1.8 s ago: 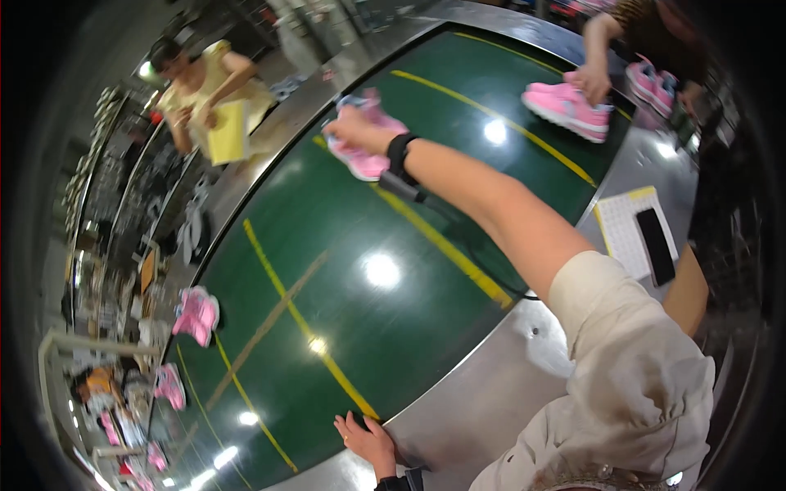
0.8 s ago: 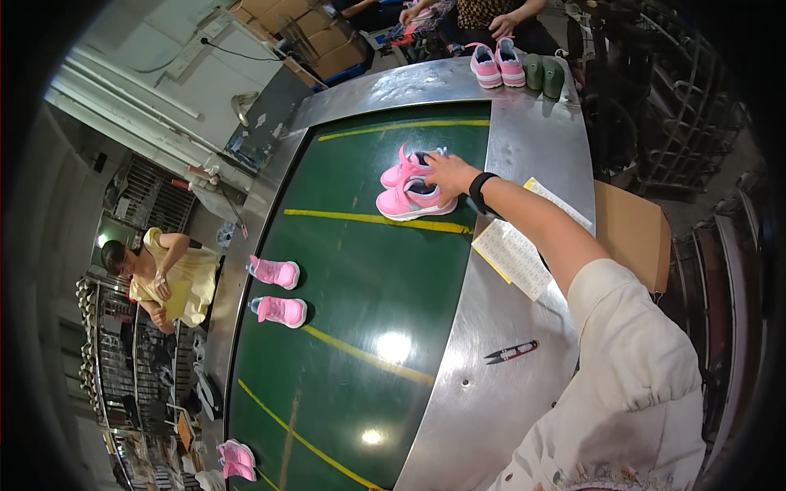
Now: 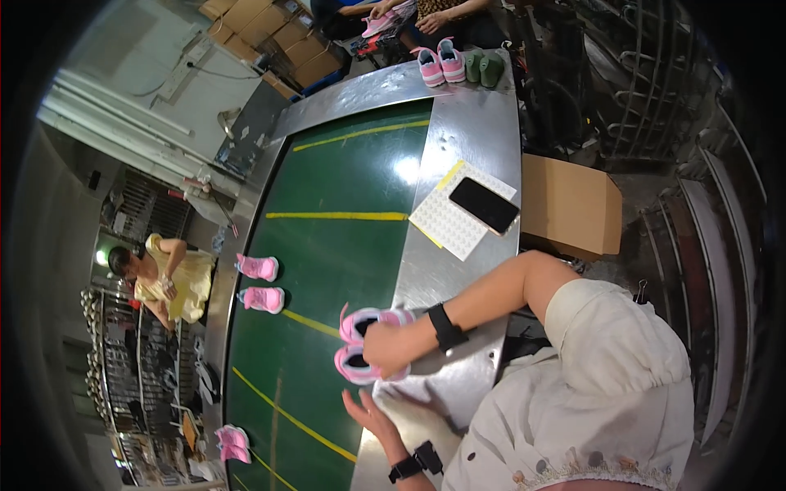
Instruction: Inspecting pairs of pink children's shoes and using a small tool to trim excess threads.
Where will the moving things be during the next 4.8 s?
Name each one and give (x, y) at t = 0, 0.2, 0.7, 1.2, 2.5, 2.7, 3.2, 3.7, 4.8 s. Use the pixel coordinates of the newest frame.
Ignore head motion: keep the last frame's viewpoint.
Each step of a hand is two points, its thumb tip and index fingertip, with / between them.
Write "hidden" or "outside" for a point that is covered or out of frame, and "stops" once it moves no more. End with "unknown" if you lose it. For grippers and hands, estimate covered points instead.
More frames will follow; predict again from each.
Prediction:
pink child's sneaker: (366, 363) (382, 404) (387, 418) (373, 430) (329, 440) (339, 426) (386, 404) (358, 429) (393, 413)
pink child's sneaker: (372, 324) (401, 369) (401, 385) (396, 377) (353, 383) (358, 376) (379, 382) stops
black and red thread snips: (443, 311) (443, 311) (443, 311) (443, 311) (443, 311) (443, 311) (443, 311) (450, 280) (390, 372)
left hand: (363, 394)/(346, 393) (384, 400)/(364, 398) (406, 407)/(388, 404) (398, 431)/(398, 415) (391, 424)/(352, 432) (397, 417)/(360, 419) (395, 400)/(381, 404) (359, 429)/(364, 410) (427, 395)/(401, 391)
right hand: (389, 369)/(389, 358) (428, 418)/(424, 407) (422, 366)/(403, 343) (427, 356)/(415, 353) (412, 355)/(382, 345) (418, 348)/(388, 345) (439, 289)/(424, 273) (453, 265)/(453, 264) (396, 376)/(406, 378)

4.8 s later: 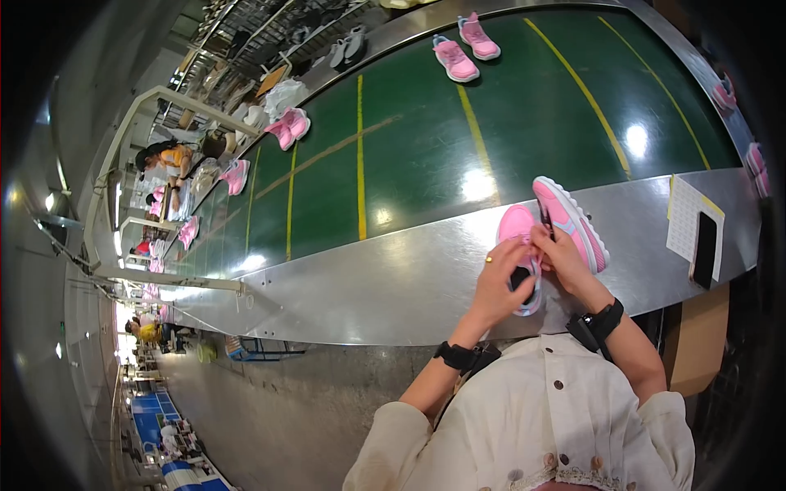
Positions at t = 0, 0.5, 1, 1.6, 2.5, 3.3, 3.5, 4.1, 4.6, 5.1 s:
pink child's sneaker: (519, 252) (530, 270) (532, 312) (529, 291) (545, 319) (551, 308) (555, 308) (503, 248) stops
black and red thread snips: (547, 221) (572, 212) (601, 239) (595, 221) (561, 260) (577, 266) (565, 270) (616, 215) (601, 225) (604, 229)
left hand: (524, 271)/(517, 240) (530, 263)/(538, 247) (515, 226)/(515, 227) (494, 211)/(499, 216) (509, 231)/(519, 236) (539, 234)/(531, 233) (538, 236)/(530, 236) (488, 215)/(485, 204) (566, 235)/(562, 222) (560, 231)/(556, 224)
right hand: (534, 227)/(532, 238) (566, 211)/(555, 231) (591, 235)/(573, 272) (577, 235)/(571, 261) (563, 267)/(557, 239) (583, 280)/(584, 255) (578, 280)/(576, 262) (597, 236)/(612, 209) (585, 234)/(598, 211) (588, 239)/(601, 223)

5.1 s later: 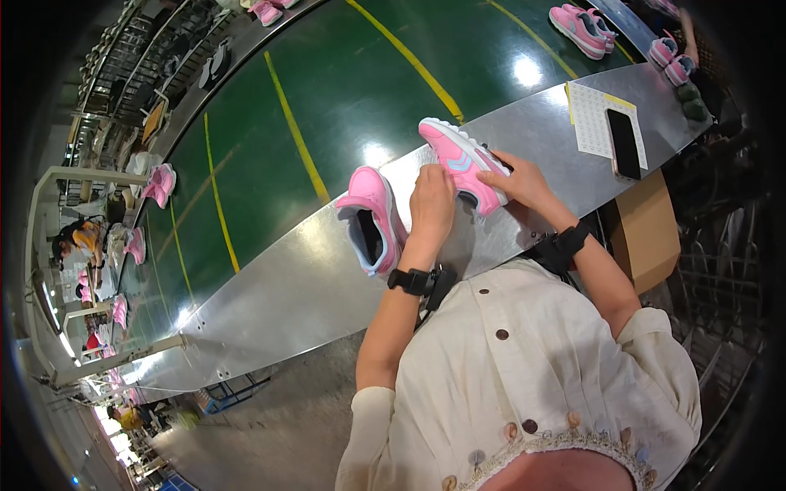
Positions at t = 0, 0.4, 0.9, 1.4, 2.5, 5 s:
pink child's sneaker: (373, 221) (373, 221) (373, 221) (373, 221) (361, 227) (345, 15)
pink child's sneaker: (464, 166) (468, 150) (445, 155) (446, 180) outside outside
pink child's sneaker: (577, 33) (577, 33) (577, 33) (577, 33) hidden (547, 48)
pink child's sneaker: (596, 27) (596, 27) (596, 27) (596, 27) hidden (552, 26)
black and red thread snips: (497, 160) (509, 144) (485, 142) (481, 157) (505, 158) (510, 163)
left hand: (448, 177)/(441, 172) (374, 148)/(385, 147) (424, 165)/(415, 131) (395, 127)/(400, 136) (364, 212)/(342, 203) (308, 220)/(293, 221)
right hand: (481, 176)/(494, 154) (503, 146)/(480, 151) (481, 147)/(451, 154) (482, 162)/(454, 173) (515, 158)/(507, 139) (569, 49)/(568, 34)

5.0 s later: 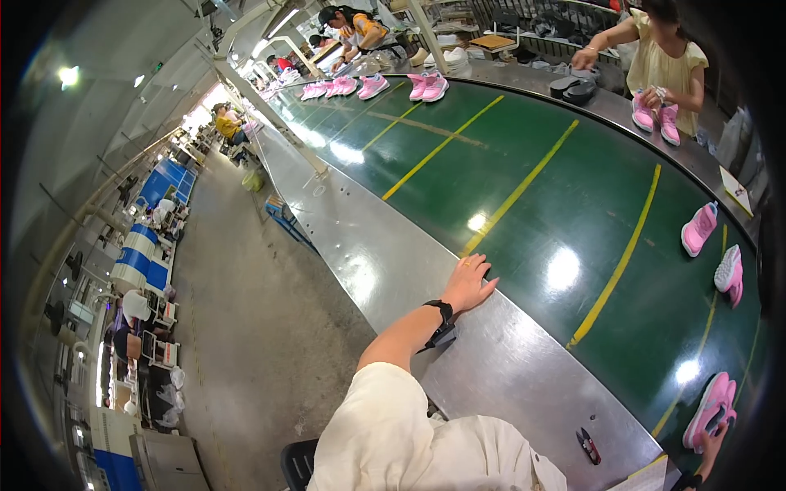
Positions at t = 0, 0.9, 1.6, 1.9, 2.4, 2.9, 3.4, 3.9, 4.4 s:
pink child's sneaker: (705, 411) (565, 380) (541, 392) (539, 384) (535, 392) (525, 404) (495, 448) (459, 439) (361, 358)
pink child's sneaker: (723, 408) (603, 386) (577, 401) stops
black and red thread snips: (588, 446) (588, 446) (588, 446) (588, 446) (588, 446) (618, 458) (545, 452) (492, 461) (353, 386)
left hand: (494, 280)/(488, 263) (550, 337)/(557, 313) (572, 365)/(568, 356) (577, 341)/(566, 343) (570, 358)/(573, 352) (566, 362)/(572, 355) (555, 423)/(562, 410) (521, 409)/(533, 398) (412, 306)/(425, 318)
right hand: (706, 433)/(720, 424) (568, 419)/(588, 419) (514, 423)/(540, 414) (513, 424)/(536, 416) (591, 447)/(606, 436) (616, 454)/(619, 456) (538, 445)/(551, 440) (484, 444)/(492, 445) (362, 370)/(353, 361)

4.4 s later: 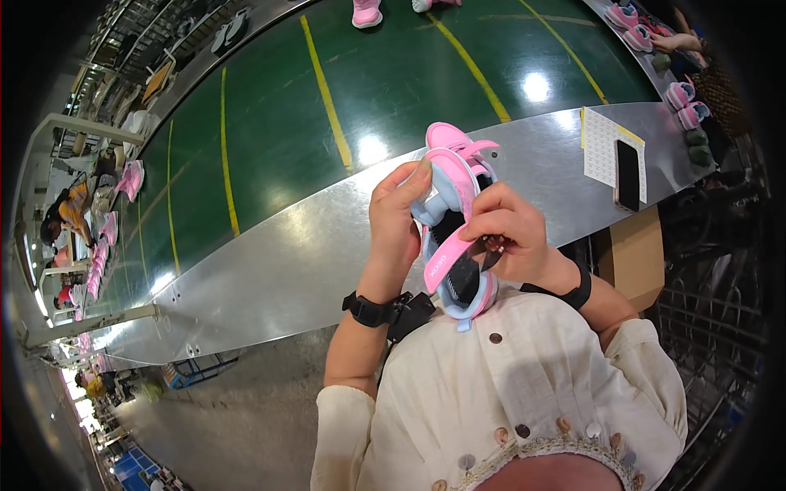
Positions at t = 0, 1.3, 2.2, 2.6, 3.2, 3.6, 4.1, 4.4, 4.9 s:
pink child's sneaker: (454, 239) (414, 172) (414, 172) (414, 172) (414, 172) (412, 187) (377, 57) (375, 10) (375, 10)
pink child's sneaker: (457, 147) (469, 176) (487, 210) (492, 210) (470, 203) (466, 200) (428, 60) (422, 2) (422, 2)
black and red thread snips: (489, 248) (498, 167) (519, 195) (513, 194) (559, 167) (557, 193) (556, 197) (561, 205) (562, 196)
left hand: (424, 162)/(435, 163) (467, 176)/(469, 153) (478, 168)/(474, 169) (487, 163)/(475, 157) (454, 181)/(456, 166) (434, 212)/(452, 204) (414, 44)/(403, 36) outside (579, 73)/(552, 61)
right hand: (469, 240)/(467, 233) (485, 186)/(489, 169) (522, 205)/(523, 187) (524, 205)/(529, 193) (551, 175)/(555, 169) (554, 195)/(558, 191) (554, 199)/(562, 190) (560, 203)/(569, 193) (560, 195)/(568, 188)

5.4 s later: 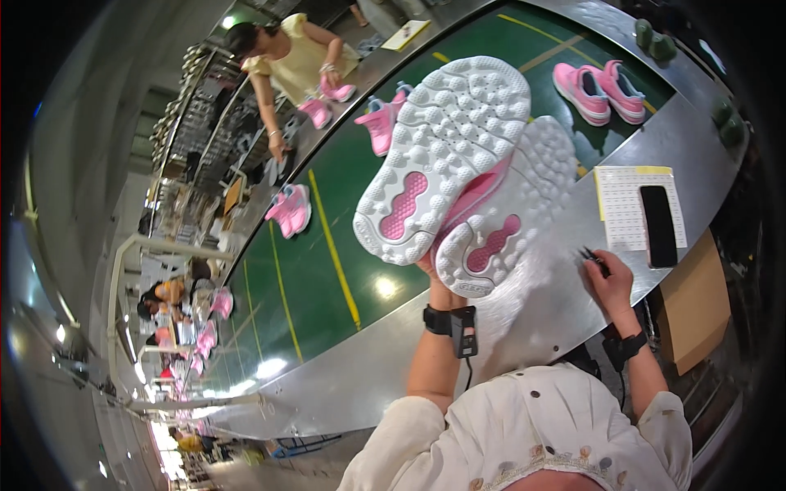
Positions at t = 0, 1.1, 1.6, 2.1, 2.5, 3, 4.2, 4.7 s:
pink child's sneaker: (510, 209) (488, 248) (485, 234) (492, 239) (491, 236) (491, 240) (498, 241) (508, 244)
pink child's sneaker: (442, 160) (418, 218) (410, 218) (421, 218) (408, 213) (414, 209) (550, 246) (429, 210)
black and red thread snips: (594, 260) (607, 245) (610, 245) (614, 244) (604, 201) (560, 230) (581, 246) (578, 212)
left hand: (398, 241)/(422, 202) (399, 297)/(428, 255) (386, 292)/(412, 232) (418, 282)/(444, 236) (441, 274)/(463, 236) (456, 272)/(474, 237) (552, 294)/(531, 280) (457, 285)/(475, 256)
right hand: (590, 263)/(597, 253) (603, 248)/(610, 240) (606, 248)/(613, 239) (610, 249)/(617, 239) (597, 210)/(587, 223) (563, 211)/(524, 209) (579, 238)/(567, 239) (565, 225)/(561, 213)

